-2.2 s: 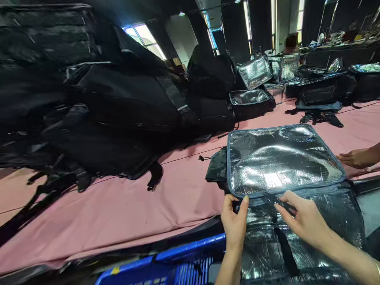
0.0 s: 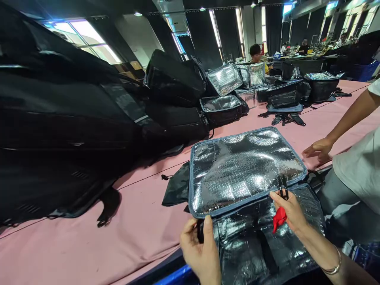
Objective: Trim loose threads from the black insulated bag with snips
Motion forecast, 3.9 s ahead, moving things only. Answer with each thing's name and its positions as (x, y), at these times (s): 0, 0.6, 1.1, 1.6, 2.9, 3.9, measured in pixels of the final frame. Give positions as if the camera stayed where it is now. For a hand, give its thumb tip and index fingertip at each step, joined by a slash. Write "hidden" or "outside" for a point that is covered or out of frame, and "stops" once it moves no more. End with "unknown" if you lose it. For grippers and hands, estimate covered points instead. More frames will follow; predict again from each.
black thread snips with red tag: (283, 190) (281, 193) (282, 204) (290, 198) (284, 201) (278, 205)
left hand: (208, 222)/(195, 222) (259, 194)/(258, 204) (258, 197)/(258, 209) stops
right hand: (272, 193)/(279, 200) (269, 193)/(272, 198) (277, 209)/(279, 204) (287, 201)/(290, 199) (281, 206)/(283, 200) (275, 209)/(273, 204)

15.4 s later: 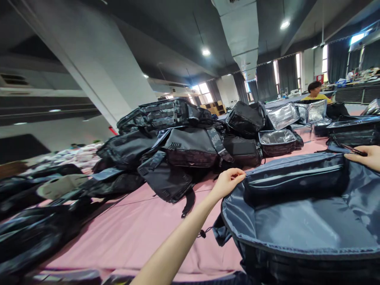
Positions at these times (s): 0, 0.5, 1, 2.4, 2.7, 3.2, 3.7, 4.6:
black thread snips with red tag: hidden (379, 172) (307, 173) (311, 172) (311, 172) (302, 174) (301, 175) (320, 170)
left hand: (244, 176)/(244, 177) (285, 165)/(286, 166) (283, 165)/(280, 170) (292, 166)/(288, 170) (294, 166)/(288, 170) (294, 167)/(291, 171) (293, 167)/(291, 172) (290, 172)/(293, 170)

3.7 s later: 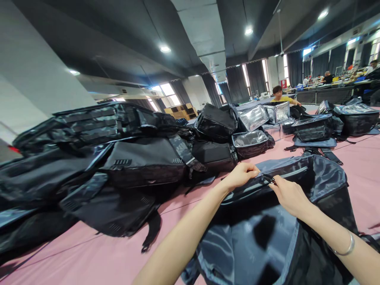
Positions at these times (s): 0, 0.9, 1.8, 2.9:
black thread snips with red tag: (270, 180) (285, 173) (275, 185) (280, 182)
left hand: (260, 174)/(259, 179) (258, 181)/(260, 178) (262, 191)/(265, 188) (262, 178)/(262, 180)
right hand: (272, 185)/(276, 187) (282, 178)/(287, 182) (278, 191)/(282, 189) (283, 187)/(287, 191)

